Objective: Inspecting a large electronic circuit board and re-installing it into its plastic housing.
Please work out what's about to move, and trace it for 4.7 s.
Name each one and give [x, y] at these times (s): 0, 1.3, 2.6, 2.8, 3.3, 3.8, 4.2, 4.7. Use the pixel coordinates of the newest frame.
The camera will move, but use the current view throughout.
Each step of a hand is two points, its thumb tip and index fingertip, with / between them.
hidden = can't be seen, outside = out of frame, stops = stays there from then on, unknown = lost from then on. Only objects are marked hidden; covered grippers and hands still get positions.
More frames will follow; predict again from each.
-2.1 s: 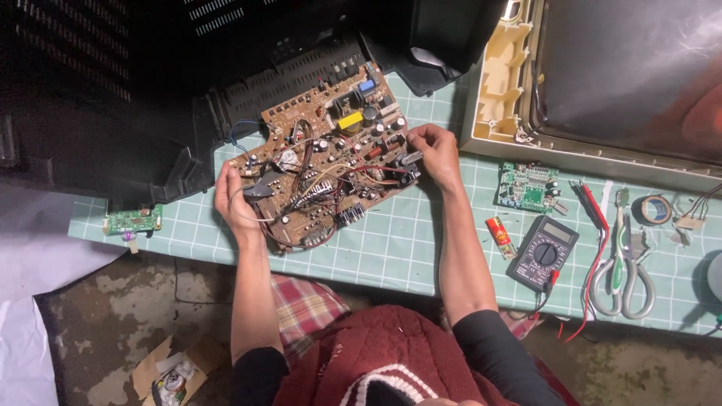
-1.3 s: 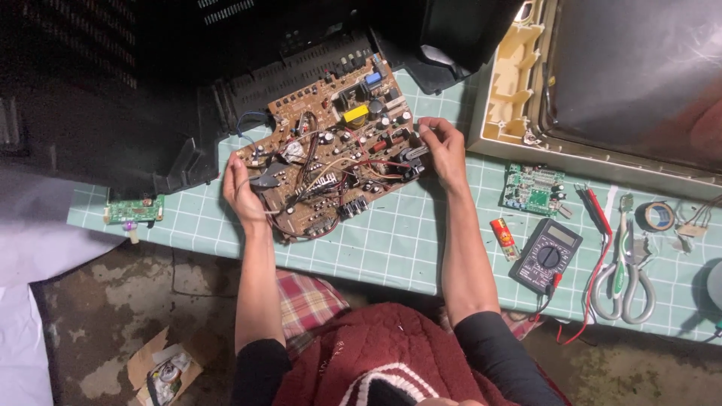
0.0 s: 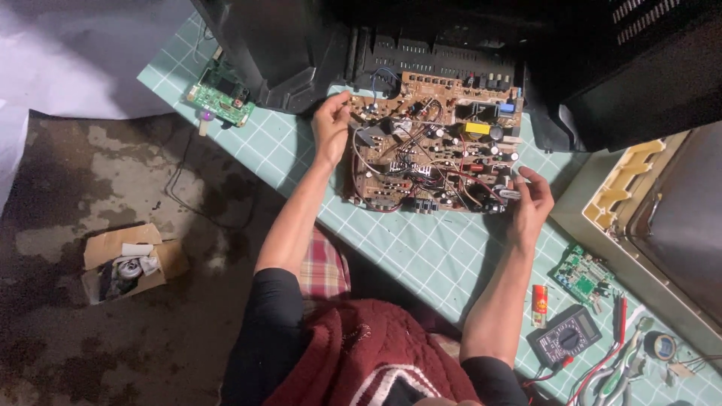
large brown circuit board: [435, 145] [429, 138] [431, 141] [434, 132] [437, 128] [437, 128] [434, 131] [439, 125]
left hand: [350, 107]/[352, 90] [345, 89]/[346, 76] [341, 99]/[339, 84] [343, 90]/[344, 77] [351, 91]/[349, 75] [347, 94]/[348, 82] [347, 135]/[339, 123] [357, 129]/[346, 111]
right hand: [519, 176]/[522, 169] [525, 173]/[517, 159] [538, 177]/[506, 160] [541, 174]/[509, 155] [515, 167]/[514, 152] [513, 179]/[513, 154] [463, 197]/[511, 157] [469, 181]/[515, 155]

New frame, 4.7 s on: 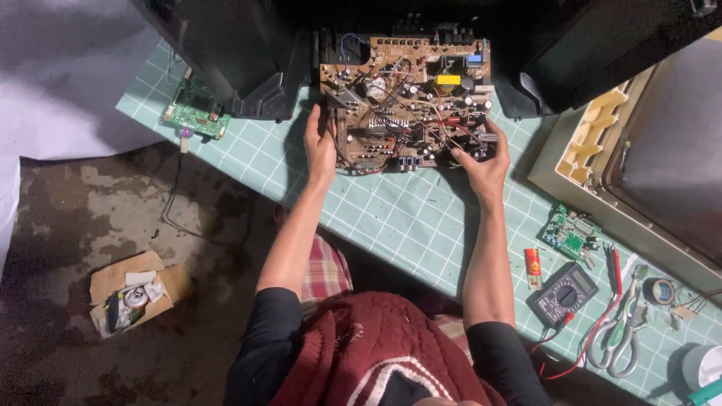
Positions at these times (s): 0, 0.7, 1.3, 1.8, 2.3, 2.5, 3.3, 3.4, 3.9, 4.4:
large brown circuit board: [408, 104] [402, 97] [394, 95] [394, 94] [392, 94] [394, 94] stops
left hand: [331, 122]/[318, 106] [329, 110]/[319, 94] [324, 109]/[310, 93] [322, 106]/[310, 91] [324, 110]/[310, 94] [325, 111]/[309, 95] [326, 114]/[312, 98] [325, 115]/[312, 98] [322, 117]/[312, 99] [318, 114]/[312, 98]
right hand: [446, 153]/[485, 120] [450, 142]/[487, 111] [436, 140]/[473, 106] [437, 136]/[473, 102] [435, 140]/[472, 105] stops

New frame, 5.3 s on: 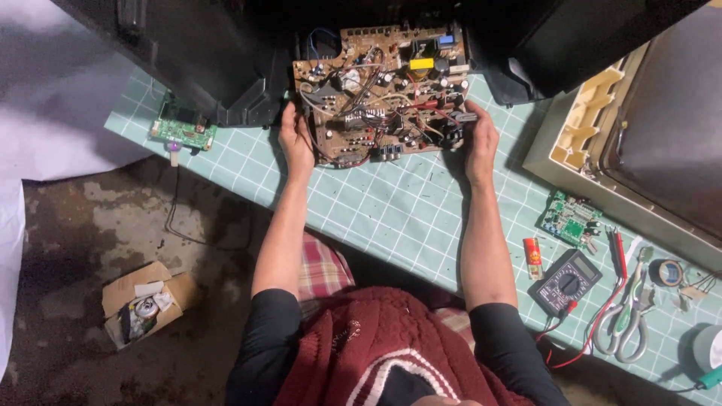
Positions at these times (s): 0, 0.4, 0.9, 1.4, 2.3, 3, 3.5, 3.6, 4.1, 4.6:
black plastic TV housing: [368, 12] [368, 12] [368, 12] [368, 12] [359, 5] [356, 10] [230, 75] stops
left hand: [304, 116]/[297, 100] [303, 116]/[297, 100] [303, 113]/[301, 99] [304, 114]/[296, 100] [199, 70]/[191, 62] [192, 73]/[201, 82] [194, 136]/[188, 131] [273, 165]/[290, 169] [378, 293]/[390, 288] [347, 305]/[343, 304]
right hand: [479, 121]/[459, 102] [455, 125]/[462, 101] [421, 137]/[460, 101] [426, 135]/[460, 104] [432, 133]/[462, 103] [439, 132]/[463, 106] [429, 129]/[464, 109] [428, 131]/[461, 112] [423, 120]/[456, 102] [440, 127]/[461, 107]

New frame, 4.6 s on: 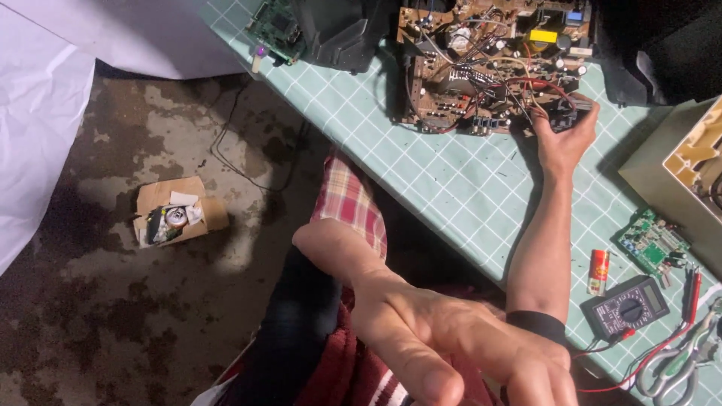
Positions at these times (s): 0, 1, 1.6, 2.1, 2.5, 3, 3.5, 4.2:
large brown circuit board: [494, 64] [481, 64] [479, 60] [480, 60] [479, 64] [482, 68] [471, 90] [467, 166]
left hand: [392, 270]/[388, 269] [399, 71]/[383, 57] [418, 75]/[386, 61] [412, 68]/[390, 58] [406, 69]/[388, 64] [419, 63]/[390, 59] [404, 84]/[375, 72] [411, 123]/[407, 100]
right hand: [538, 115]/[571, 98] [516, 109]/[565, 94] [517, 109]/[560, 95] [519, 112]/[558, 98] [514, 117]/[557, 101] [518, 126]/[562, 101] [504, 161]/[548, 142] [465, 232]/[510, 234]

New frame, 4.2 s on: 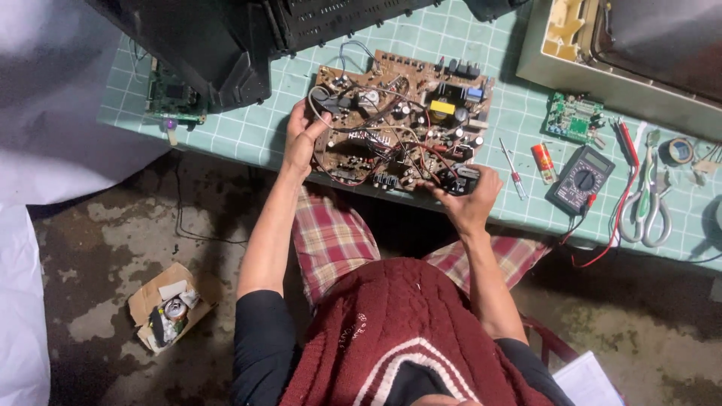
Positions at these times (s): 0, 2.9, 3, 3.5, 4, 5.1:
large brown circuit board: [399, 126] hidden [466, 110] [409, 139] [404, 156] [390, 165]
left hand: [332, 115]/[319, 96] [475, 205]/[488, 201] [457, 212]/[463, 200] [373, 219]/[367, 213] [359, 223]/[356, 218] [379, 255]/[357, 227]

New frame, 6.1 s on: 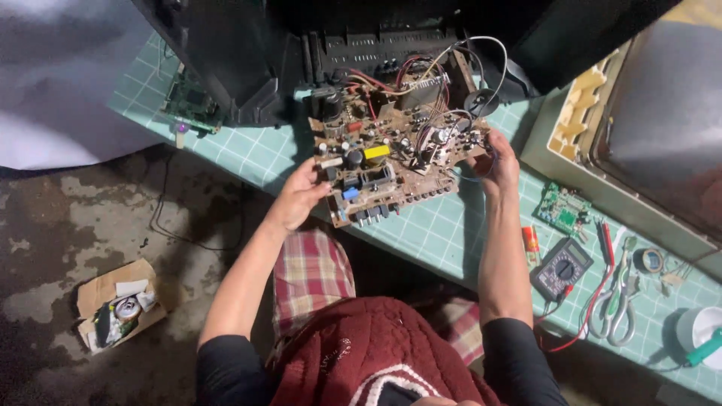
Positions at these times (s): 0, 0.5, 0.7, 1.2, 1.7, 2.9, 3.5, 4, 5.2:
large brown circuit board: [397, 141] [402, 109] [401, 104] [404, 101] [405, 101] [407, 111] [402, 108] [401, 108] [395, 108]
black plastic TV housing: [367, 20] [367, 20] [367, 20] [367, 20] [367, 20] [367, 20] [367, 20] [367, 20] outside
left hand: [332, 187]/[328, 156] [333, 143]/[327, 113] [334, 141]/[326, 111] [335, 130]/[328, 102] [337, 130]/[332, 101] [338, 145]/[333, 116] [331, 138]/[327, 113] [330, 142]/[325, 118] [198, 35]/[174, 35]
right hand: [496, 132]/[492, 130] [495, 109]/[492, 107] [495, 106]/[489, 103] [496, 107]/[493, 107] [499, 111]/[495, 109] [498, 118]/[494, 116] [489, 112]/[488, 111] [490, 109]/[488, 108] [479, 115]/[480, 111]

